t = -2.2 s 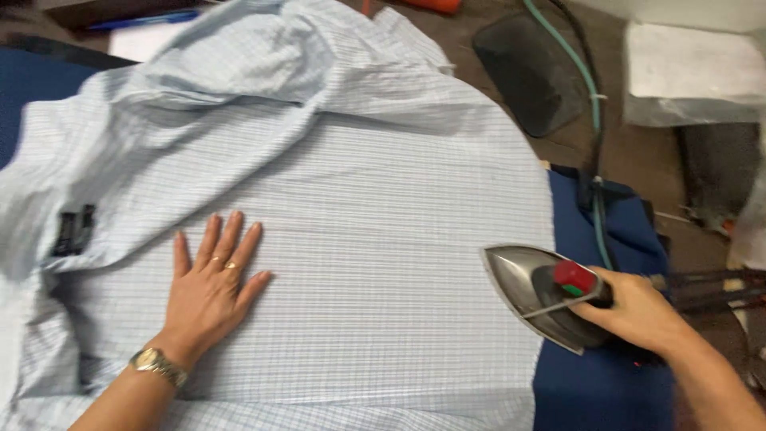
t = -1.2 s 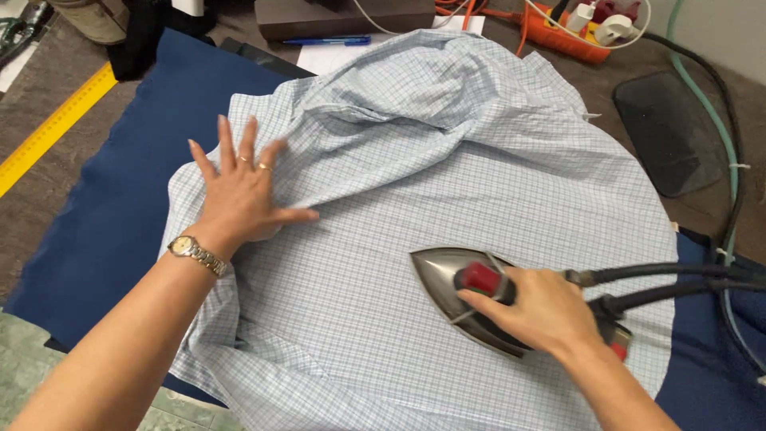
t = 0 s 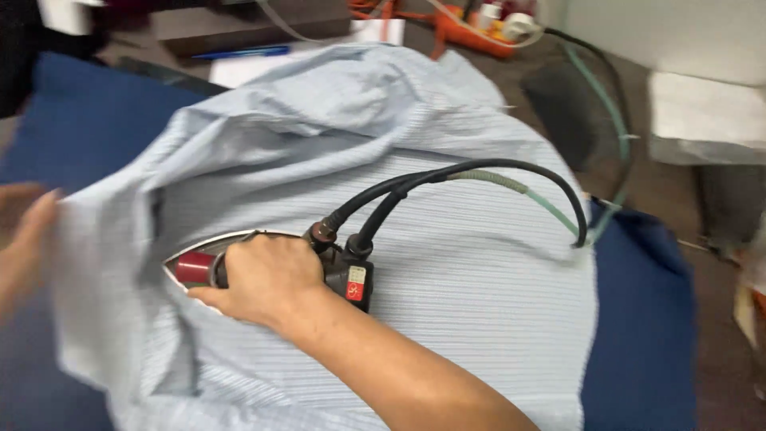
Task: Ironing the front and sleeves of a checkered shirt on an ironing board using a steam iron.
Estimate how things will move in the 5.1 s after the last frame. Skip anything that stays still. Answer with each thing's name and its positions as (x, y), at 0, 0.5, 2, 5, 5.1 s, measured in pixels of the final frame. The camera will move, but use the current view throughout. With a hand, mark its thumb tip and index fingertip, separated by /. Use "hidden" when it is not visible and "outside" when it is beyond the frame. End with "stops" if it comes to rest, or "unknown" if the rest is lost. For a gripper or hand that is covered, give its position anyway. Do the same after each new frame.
steam iron: (263, 273) (516, 281) (313, 387) (673, 378) (673, 378)
light blue checkered shirt: (347, 239) (347, 239) (374, 260) (346, 301) (346, 301)
right hand: (188, 295)/(243, 274) (481, 264)/(508, 280) (238, 395)/(297, 386) (585, 393)/(577, 394) (575, 293)/(563, 299)

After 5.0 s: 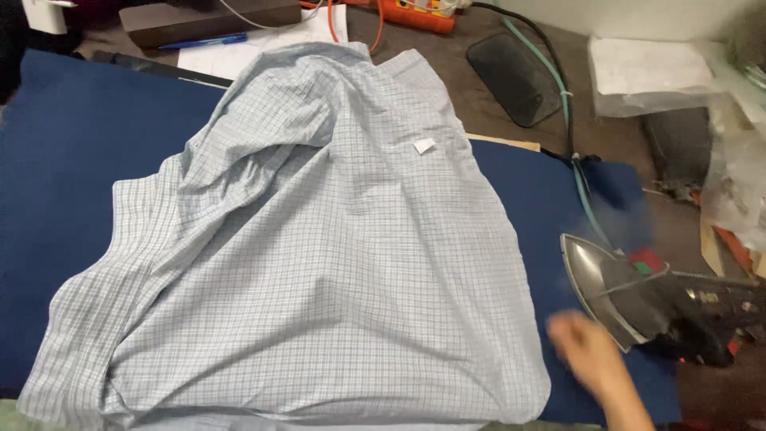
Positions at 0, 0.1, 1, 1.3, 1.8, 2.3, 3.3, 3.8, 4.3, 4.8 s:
steam iron: (637, 299) (637, 299) (637, 299) (637, 299) (637, 299) (637, 299) (637, 299) (637, 299) (633, 289) (564, 308)
light blue checkered shirt: (317, 257) (317, 257) (335, 241) (327, 221) (320, 243) (329, 258) (314, 243) stops
right hand: (554, 326)/(549, 331) (531, 230)/(523, 239) (545, 127)/(553, 130) (534, 133)/(531, 136) (554, 279)/(554, 278) (549, 361)/(560, 375) (533, 286)/(546, 272) (596, 227)/(611, 209) (630, 280)/(645, 294) (554, 313)/(564, 315)

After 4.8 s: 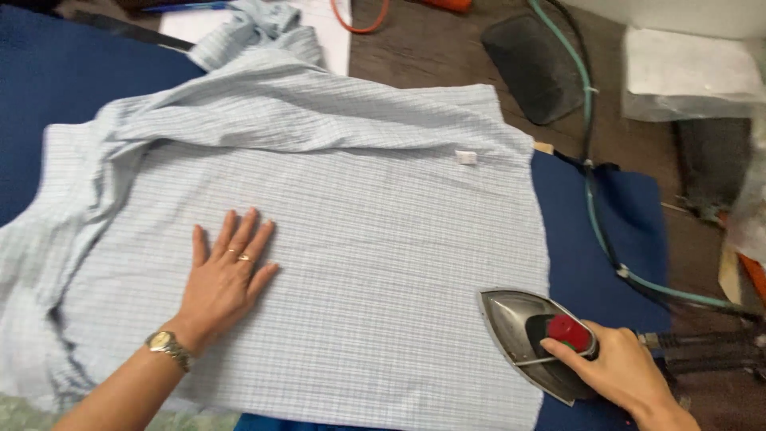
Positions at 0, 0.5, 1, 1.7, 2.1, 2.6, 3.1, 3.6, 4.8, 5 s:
steam iron: (557, 347) (442, 331) (228, 298) (84, 282) (82, 272) (137, 233) (193, 238) (169, 239) (118, 213) (152, 216)
light blue checkered shirt: (305, 245) (305, 245) (305, 245) (269, 233) (248, 221) (231, 222) (281, 228) (292, 231) stops
left hand: (274, 268)/(268, 222) (170, 250)/(159, 204) (86, 230)/(27, 196) (20, 211)/(1, 186) outside (38, 184)/outside (73, 142)/(39, 132) (111, 207)/(76, 137) (32, 104)/(16, 92) (38, 98)/(33, 99)
right hand: (548, 342)/(559, 344) (436, 330)/(458, 326) (187, 285)/(249, 298) outside/(84, 295) outside/(86, 271) (65, 232)/(153, 229) (146, 228)/(213, 243) (108, 227)/(187, 236) outside/(90, 209) (36, 200)/(111, 211)

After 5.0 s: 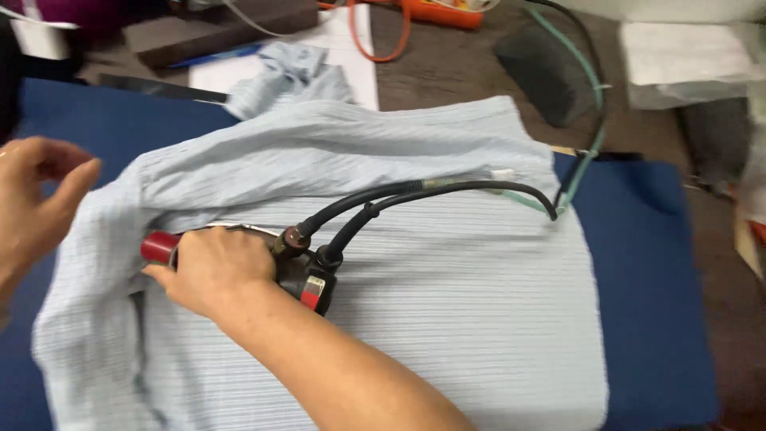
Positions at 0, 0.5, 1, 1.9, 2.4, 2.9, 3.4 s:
steam iron: (237, 266) (499, 274) (656, 295) (608, 202) (558, 233) (485, 211) (623, 302)
light blue checkered shirt: (335, 263) (335, 263) (335, 263) (354, 242) (322, 265) stops
left hand: (95, 164)/(90, 165) (197, 235)/(193, 224) (224, 261)/(214, 235) (459, 160)/(467, 137) (352, 233)/(338, 201) (328, 274)/(302, 227) (362, 219)/(358, 195)
right hand: (140, 270)/(197, 267) (448, 254)/(478, 273) (624, 273)/(669, 296) (568, 191)/(593, 206) (516, 227)/(549, 236) (439, 199)/(477, 209) (608, 295)/(607, 288)

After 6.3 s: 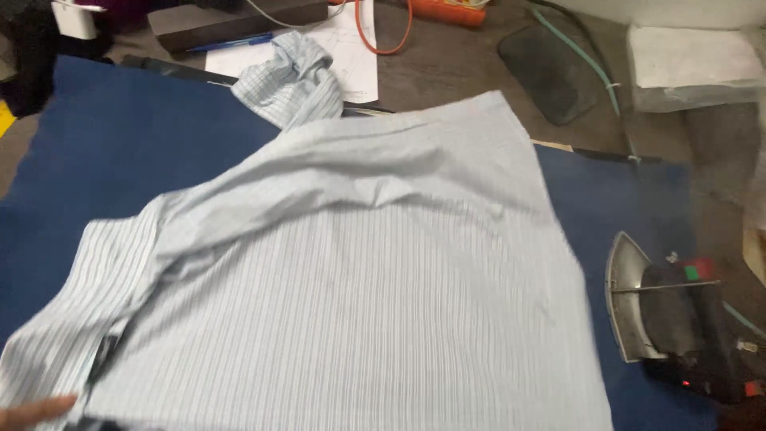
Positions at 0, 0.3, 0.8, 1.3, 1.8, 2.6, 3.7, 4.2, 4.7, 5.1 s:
steam iron: (670, 314) (670, 314) (670, 314) (670, 314) (670, 314) (668, 302) (548, 255) (449, 239) (372, 223) (455, 238)
light blue checkered shirt: (335, 275) (335, 275) (344, 262) (340, 264) (338, 266) (353, 272) (341, 265) (333, 260) (340, 262) (340, 262)
right hand: (596, 386)/(610, 393) (597, 333)/(600, 331) (538, 174)/(545, 175) (573, 176)/(579, 177) (550, 231)/(542, 221) (673, 265)/(673, 295) (536, 252)/(581, 265) (423, 229)/(467, 253) (321, 201)/(366, 221) (402, 222)/(450, 243)

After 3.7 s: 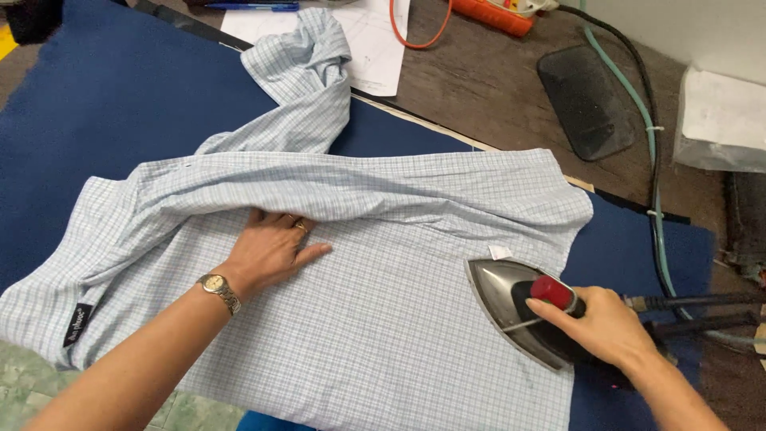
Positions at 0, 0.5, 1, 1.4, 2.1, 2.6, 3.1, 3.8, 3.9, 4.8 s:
steam iron: (541, 314) (432, 279) (352, 243) (439, 279) (538, 340) (614, 323) (509, 314) (341, 300) (419, 303) hidden
light blue checkered shirt: (323, 269) (313, 265) (322, 268) (322, 268) (335, 240) (353, 260) (321, 263) (321, 263) (321, 263) (346, 260)
left hand: (329, 248)/(314, 219) (291, 187)/(291, 205) (255, 220)/(232, 211) (242, 232)/(224, 215) (539, 208)/(539, 217) (553, 206)/(569, 193) (255, 272)/(259, 250) (241, 238)/(249, 196) (241, 236)/(251, 196) (204, 189)/(203, 180)
right hand: (531, 302)/(577, 327) (412, 255)/(454, 291) (306, 205)/(353, 234) (389, 245)/(438, 277) (471, 330)/(509, 344) (567, 297)/(570, 313) unknown

